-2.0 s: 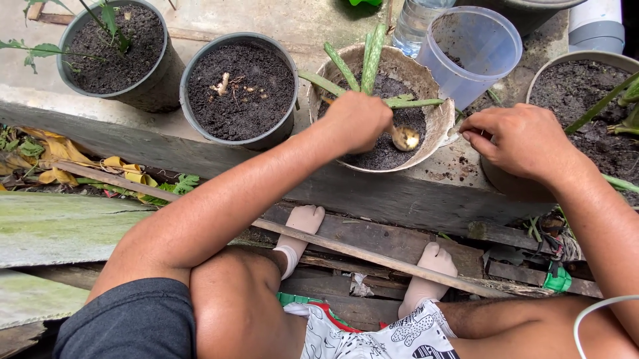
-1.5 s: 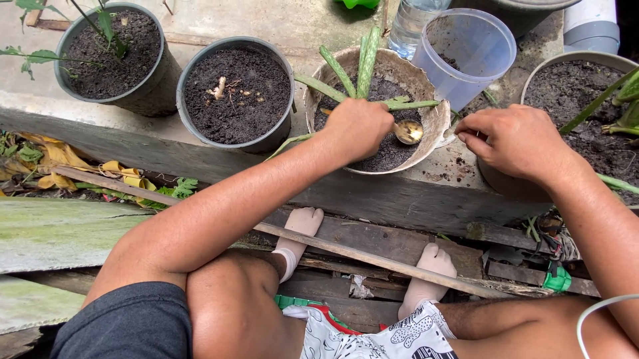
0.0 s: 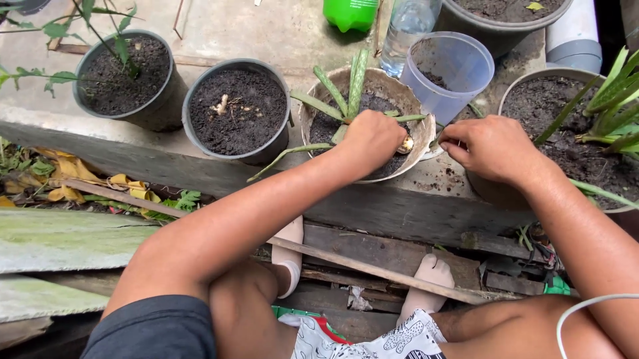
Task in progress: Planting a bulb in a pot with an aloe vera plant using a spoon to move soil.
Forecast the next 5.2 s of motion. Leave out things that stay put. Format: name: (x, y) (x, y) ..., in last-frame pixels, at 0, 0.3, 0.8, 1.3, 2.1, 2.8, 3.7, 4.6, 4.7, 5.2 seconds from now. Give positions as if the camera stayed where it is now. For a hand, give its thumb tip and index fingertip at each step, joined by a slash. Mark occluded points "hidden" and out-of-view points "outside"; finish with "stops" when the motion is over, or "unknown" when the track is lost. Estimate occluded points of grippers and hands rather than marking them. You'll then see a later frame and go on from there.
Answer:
small gold metal spoon: (404, 145) (403, 141) (399, 148) (393, 150) (372, 142) (385, 153) (380, 144) (369, 139) (384, 134) (379, 143)
left hand: (387, 135)/(382, 148) (380, 140)/(371, 150) (378, 148)/(369, 154) (375, 146)/(369, 147) (352, 132)/(342, 133) (358, 139)/(377, 147) (352, 150)/(354, 145) (346, 140)/(349, 140) (362, 136)/(363, 143) (357, 142)/(355, 140)

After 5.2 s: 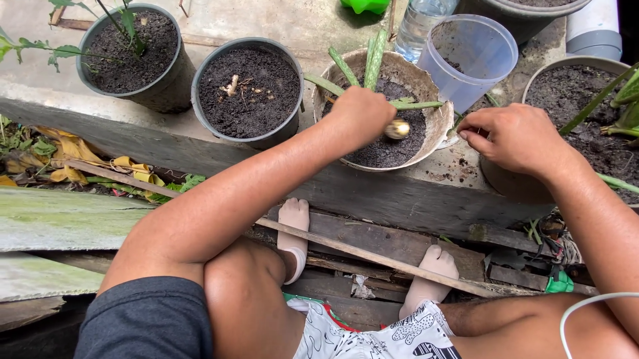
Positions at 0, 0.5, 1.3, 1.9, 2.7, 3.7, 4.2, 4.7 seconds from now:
small gold metal spoon: (395, 129) (381, 130) (385, 149) (379, 152) (381, 126) (375, 132) (412, 140) (409, 136)
left hand: (372, 127)/(370, 125) (355, 122)/(355, 119) (377, 137)/(376, 132) (381, 144)/(363, 126) (374, 108)/(366, 108) (354, 119)/(356, 114) (385, 124)/(387, 128) (383, 124)/(381, 128)

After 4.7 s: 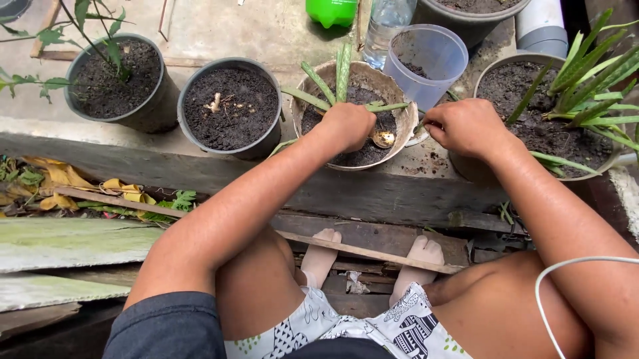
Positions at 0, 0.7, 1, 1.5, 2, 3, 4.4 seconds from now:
small gold metal spoon: (381, 138) (388, 131) (383, 130) (383, 128) (390, 122) hidden hidden
left hand: (357, 128)/(356, 133) (363, 128)/(365, 133) (357, 125)/(356, 129) (359, 129)/(359, 134) (366, 130)/(361, 138) (370, 127)/(368, 135) (368, 143)/(365, 150)
right hand: (428, 127)/(428, 124) (435, 135)/(431, 136) (432, 127)/(426, 127) (429, 131)/(426, 121) (428, 135)/(429, 128) (430, 133)/(431, 130) (428, 141)/(425, 133)

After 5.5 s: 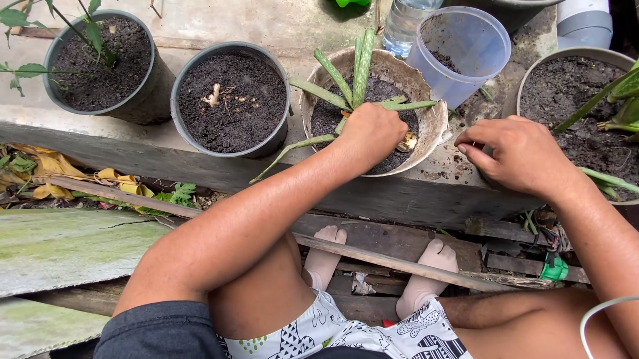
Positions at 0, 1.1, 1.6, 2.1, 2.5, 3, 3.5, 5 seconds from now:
small gold metal spoon: (406, 142) (400, 148) (401, 146) (411, 139) (408, 137) (388, 135) (393, 140) (381, 148)
left hand: (382, 134)/(377, 141) (381, 136)/(376, 136) (378, 135)/(377, 133) (391, 141)/(383, 135) (385, 128)/(382, 127) (369, 126)/(371, 121) (372, 131)/(377, 122) (361, 133)/(375, 140)

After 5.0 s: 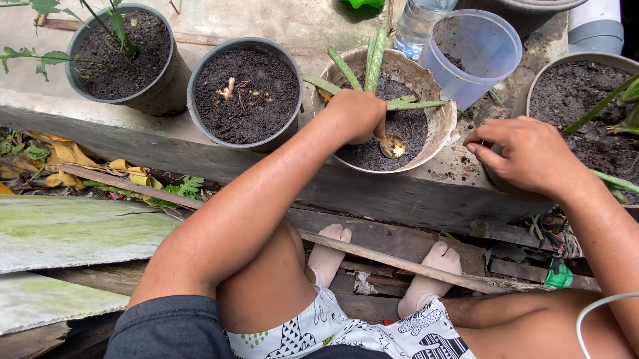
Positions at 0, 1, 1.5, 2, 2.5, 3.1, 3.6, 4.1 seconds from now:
small gold metal spoon: (389, 146) (384, 129) (384, 146) (385, 146) (386, 130) (396, 121) (392, 130) (401, 132)
left hand: (371, 131)/(384, 137) (353, 121)/(374, 129) (355, 130)/(375, 145) (356, 128)/(376, 146) (365, 119)/(373, 113) (378, 107)/(377, 114) (369, 117)/(373, 119) (371, 124)/(381, 121)

